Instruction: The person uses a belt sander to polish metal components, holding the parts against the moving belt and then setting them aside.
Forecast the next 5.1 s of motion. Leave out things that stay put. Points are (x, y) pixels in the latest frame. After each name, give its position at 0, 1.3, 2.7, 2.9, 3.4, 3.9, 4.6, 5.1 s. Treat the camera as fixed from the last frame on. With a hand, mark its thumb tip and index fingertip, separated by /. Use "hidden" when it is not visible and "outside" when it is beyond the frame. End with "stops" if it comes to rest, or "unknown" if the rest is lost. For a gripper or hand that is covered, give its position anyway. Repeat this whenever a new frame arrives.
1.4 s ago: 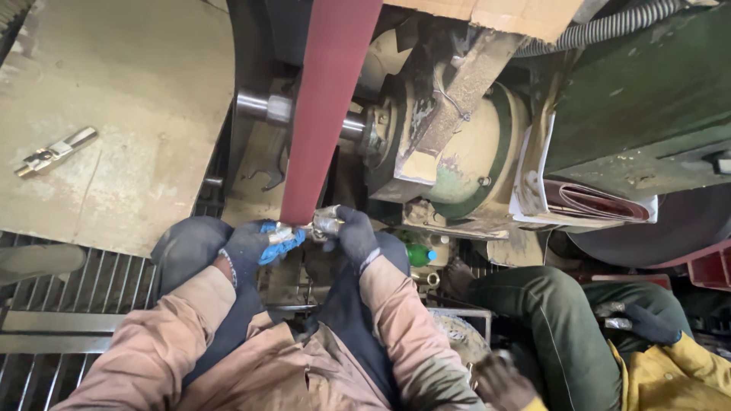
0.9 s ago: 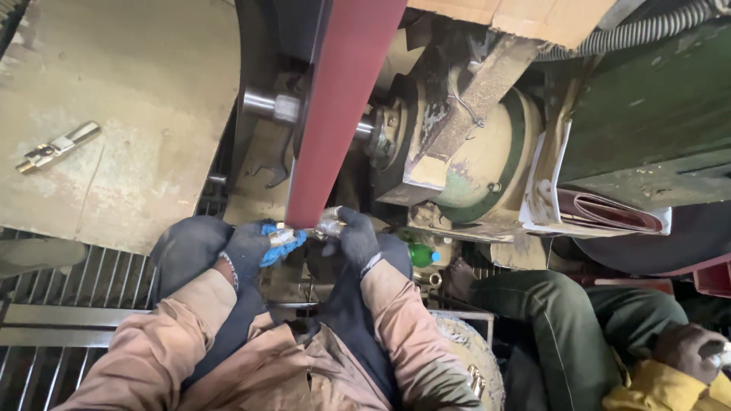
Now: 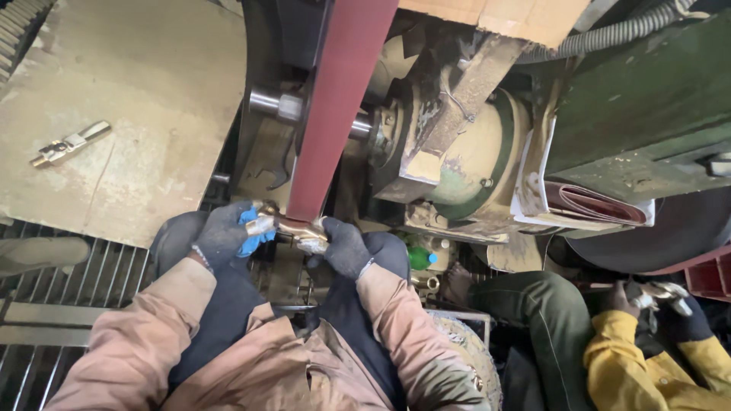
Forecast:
curved brass handle: (290, 225) (291, 224) (320, 284) (331, 288) (311, 268) (293, 224) (347, 268) (456, 380)
left hand: (269, 223)/(273, 214) (268, 215)/(272, 213) (296, 306)/(298, 270) (303, 308)/(307, 274) (285, 283)/(289, 252) (267, 214)/(270, 207) (282, 252)/(286, 244) (296, 262)/(296, 248)
right hand: (302, 244)/(304, 232) (301, 240)/(303, 230) (333, 294)/(336, 260) (341, 302)/(344, 267) (329, 285)/(332, 255) (303, 237)/(302, 235) (363, 287)/(358, 271) (460, 386)/(462, 385)

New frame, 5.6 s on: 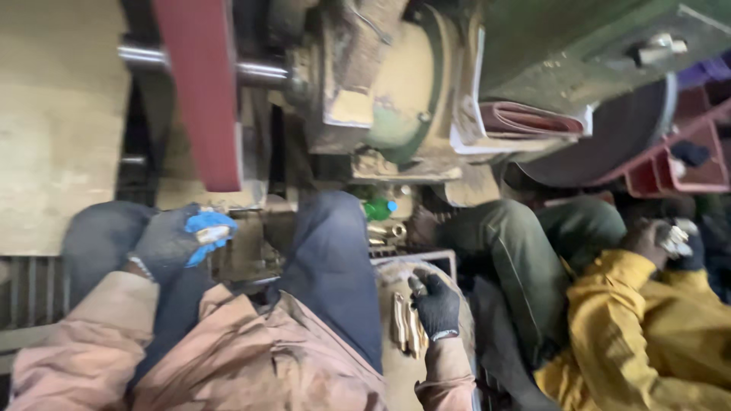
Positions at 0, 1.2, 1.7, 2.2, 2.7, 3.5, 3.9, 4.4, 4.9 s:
curved brass handle: hidden outside outside (18, 239) (245, 265) (255, 255) (232, 234) (232, 214) (237, 230)
left hand: (223, 231)/(220, 222) outside outside (15, 259)/(28, 242) (202, 289)/(197, 245) (178, 273)/(159, 231) (226, 242)/(217, 218) (231, 220)/(224, 205) (229, 212)/(234, 213)
right hand: (412, 285)/(415, 275) (292, 193)/(294, 179) (293, 194)/(294, 180) (294, 211)/(295, 196) (236, 295)/(224, 268) (248, 283)/(246, 257) (232, 259)/(237, 240) (233, 237)/(240, 217) (231, 249)/(223, 244)

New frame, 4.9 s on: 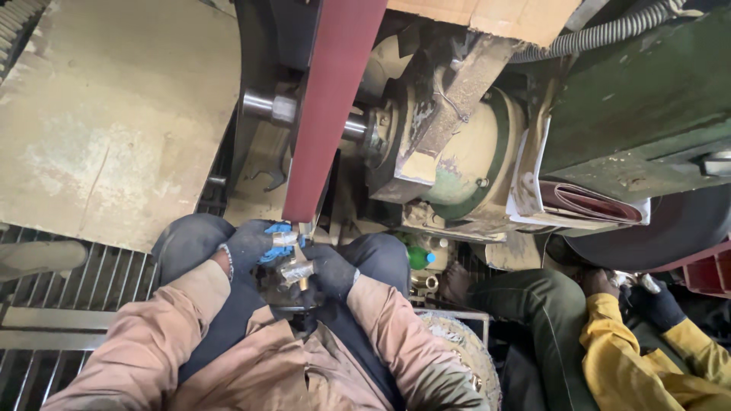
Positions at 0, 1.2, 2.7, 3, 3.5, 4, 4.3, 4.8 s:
curved brass handle: (299, 256) (310, 239) (306, 224) (299, 229) (297, 242) (289, 224) stops
left hand: (292, 238)/(294, 238) (293, 233)/(298, 234) (280, 234)/(287, 228) (281, 231)/(286, 229) (271, 247)/(275, 236) (266, 214)/(268, 207) (266, 211)/(268, 214) (273, 208)/(274, 214)
right hand: (289, 272)/(282, 266) (313, 254)/(312, 255) (319, 225)/(318, 205) (317, 216)/(313, 217) (311, 260)/(313, 229) (301, 238)/(300, 231) (301, 233)/(297, 234) (309, 228)/(299, 231)

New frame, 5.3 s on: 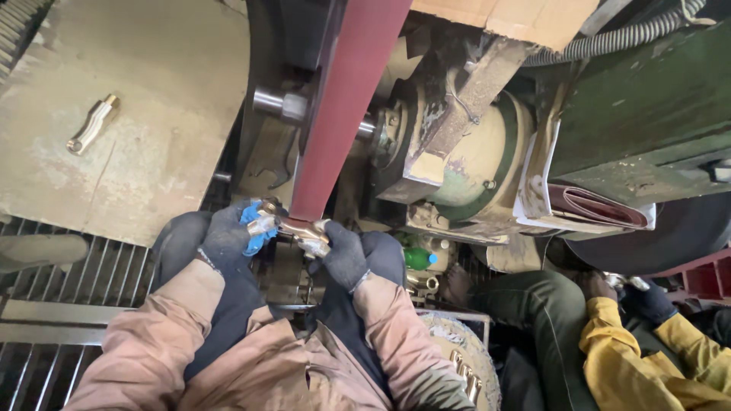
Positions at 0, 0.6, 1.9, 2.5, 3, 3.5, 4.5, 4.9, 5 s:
curved brass handle: (295, 227) (295, 230) (444, 343) (433, 384) hidden hidden hidden hidden hidden
curved brass handle: (93, 124) (93, 124) (93, 124) (93, 124) (93, 124) (93, 124) (87, 107) (121, 167) (128, 187)
left hand: (271, 221)/(273, 210) (275, 210)/(276, 217) (289, 268)/(296, 250) (291, 271)/(296, 255) (288, 260)/(290, 252) (186, 213)/(190, 195) (96, 125)/(76, 122) (123, 172)/(112, 175) (136, 201)/(114, 194)
right hand: (305, 242)/(306, 231) (306, 232)/(298, 233) (442, 363)/(438, 358) (421, 403)/(436, 406) (431, 316)/(432, 314) (347, 259)/(352, 250) (352, 241)/(358, 229) (352, 247)/(356, 236) (352, 250)/(356, 238)

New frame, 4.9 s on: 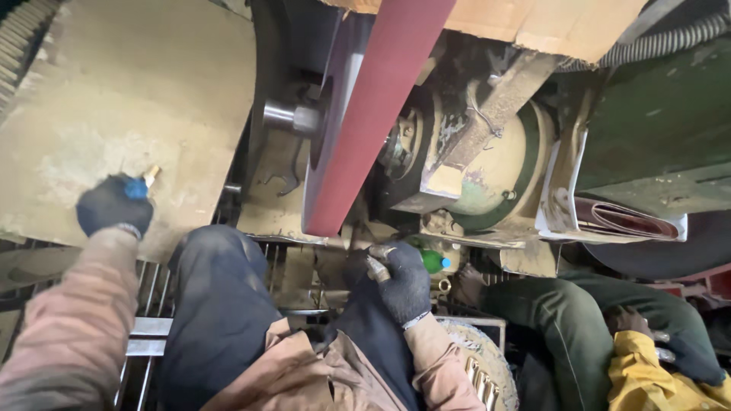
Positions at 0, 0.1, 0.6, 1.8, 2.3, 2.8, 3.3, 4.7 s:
curved brass handle: (142, 185) (149, 204) (206, 294) (316, 318) (318, 259) (312, 268) (319, 266) (338, 251)
left hand: (143, 189)/(133, 192) (156, 217)/(135, 210) (208, 307)/(206, 278) (303, 317)/(308, 280) (309, 261)/(302, 243) (309, 265)/(307, 252) (310, 262)/(311, 254) (314, 252)/(319, 251)
right hand: (371, 264)/(374, 252) (370, 266)/(374, 255) (341, 306)/(345, 279) (310, 344)/(317, 317) (311, 275)/(321, 258) (301, 293)/(297, 278) (309, 292)/(317, 279) (353, 253)/(347, 241)

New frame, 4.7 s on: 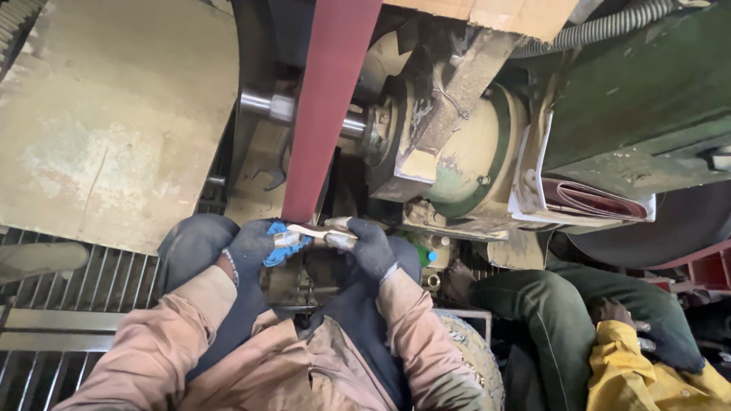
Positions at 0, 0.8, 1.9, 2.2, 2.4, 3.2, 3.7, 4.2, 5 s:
curved brass handle: (318, 233) (303, 227) (301, 247) (292, 233) (289, 229) (288, 230) (289, 227) (290, 228) (390, 285)
left hand: (295, 237)/(301, 236) (284, 231)/(290, 230) (271, 251)/(276, 240) (263, 236)/(269, 222) (265, 222)/(269, 216) (270, 216)/(271, 218) (269, 224)/(271, 213) (268, 221)/(269, 213) (279, 262)/(288, 247)
right hand: (334, 236)/(329, 226) (323, 215)/(318, 216) (314, 264)/(316, 233) (303, 250)/(304, 235) (301, 242)/(300, 236) (307, 241)/(298, 240) (300, 242)/(301, 233) (302, 239)/(298, 238) (391, 318)/(392, 296)

